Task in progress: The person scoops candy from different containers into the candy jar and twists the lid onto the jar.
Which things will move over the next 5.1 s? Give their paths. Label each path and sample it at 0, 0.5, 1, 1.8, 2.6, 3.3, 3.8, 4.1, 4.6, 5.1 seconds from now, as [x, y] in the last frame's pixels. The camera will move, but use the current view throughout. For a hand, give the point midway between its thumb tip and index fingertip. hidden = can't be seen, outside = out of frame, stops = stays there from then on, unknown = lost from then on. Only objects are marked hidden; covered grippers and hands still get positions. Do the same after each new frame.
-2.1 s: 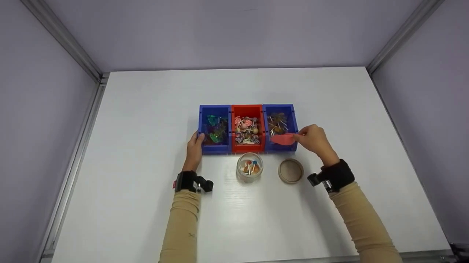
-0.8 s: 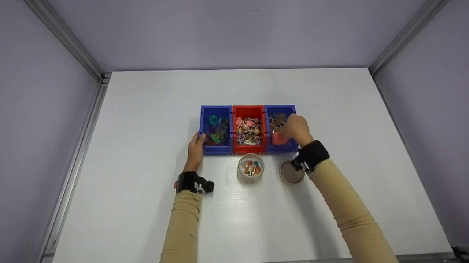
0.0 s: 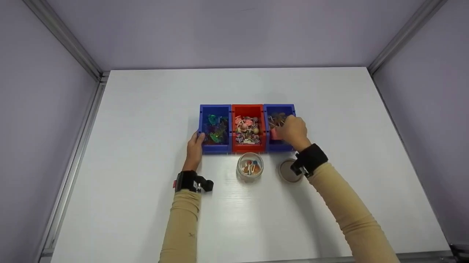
pink plastic scoop: [276, 134] [275, 137] [275, 137] [277, 132] [279, 133] [281, 134] [282, 133] [284, 134] [284, 137] [286, 142]
right hand: [282, 128] [282, 132] [283, 138] [279, 139] [282, 141] [284, 143] [285, 143] [289, 145] [291, 146] [295, 151]

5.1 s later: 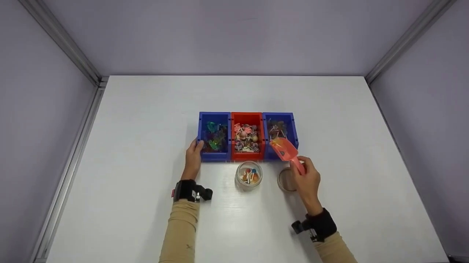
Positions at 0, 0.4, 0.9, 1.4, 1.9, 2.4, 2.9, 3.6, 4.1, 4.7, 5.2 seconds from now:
pink plastic scoop: [285, 150] [282, 157] [279, 165] [272, 177] [271, 178] [270, 178] [271, 178] [271, 178] [274, 174] [283, 159] [286, 150]
right hand: [294, 160] [291, 166] [288, 172] [283, 183] [282, 183] [281, 181] [282, 180] [282, 181] [284, 176] [293, 161] [296, 151]

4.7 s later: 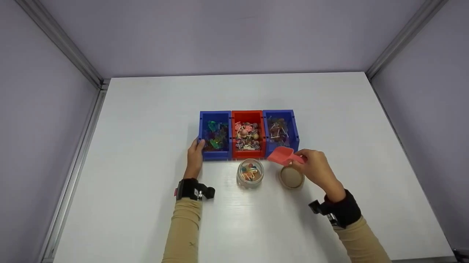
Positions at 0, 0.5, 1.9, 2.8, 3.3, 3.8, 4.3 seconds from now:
pink plastic scoop: [284, 156] [287, 147] [285, 141] [285, 141] [286, 142] [284, 139] [286, 142]
right hand: [294, 158] [297, 147] [289, 131] stops

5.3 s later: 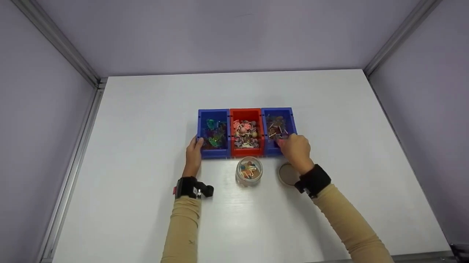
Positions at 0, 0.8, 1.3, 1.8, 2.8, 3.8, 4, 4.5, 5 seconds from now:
pink plastic scoop: [281, 141] [283, 139] [283, 139] [284, 140] [286, 135] [284, 140] [284, 141] [279, 155] [275, 166]
right hand: [284, 143] [286, 147] [287, 146] [287, 148] [290, 147] [293, 150] [293, 151] [292, 161] [289, 170]

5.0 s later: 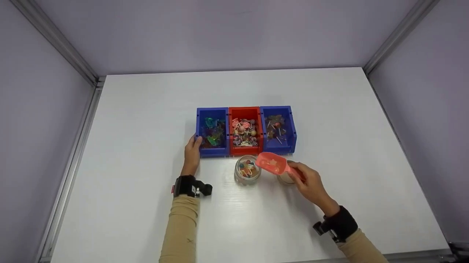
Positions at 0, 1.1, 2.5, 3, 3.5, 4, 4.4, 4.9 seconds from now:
pink plastic scoop: [274, 164] [270, 169] [269, 169] [270, 166] [283, 153] [283, 143] [277, 141] [273, 140]
right hand: [288, 168] [284, 171] [281, 171] [283, 168] [294, 154] [292, 143] [287, 140] [281, 136]

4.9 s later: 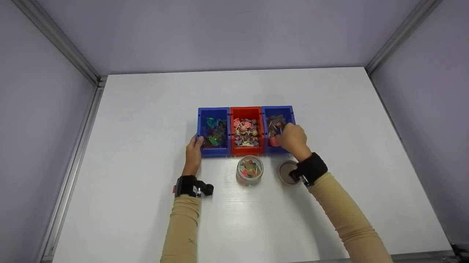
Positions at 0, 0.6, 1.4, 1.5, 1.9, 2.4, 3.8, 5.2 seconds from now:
pink plastic scoop: [275, 140] [276, 137] [275, 134] [275, 134] [276, 134] [278, 135] [283, 136] [277, 162]
right hand: [282, 136] [280, 142] [276, 142] [276, 141] [277, 140] [280, 142] [289, 147] [291, 167]

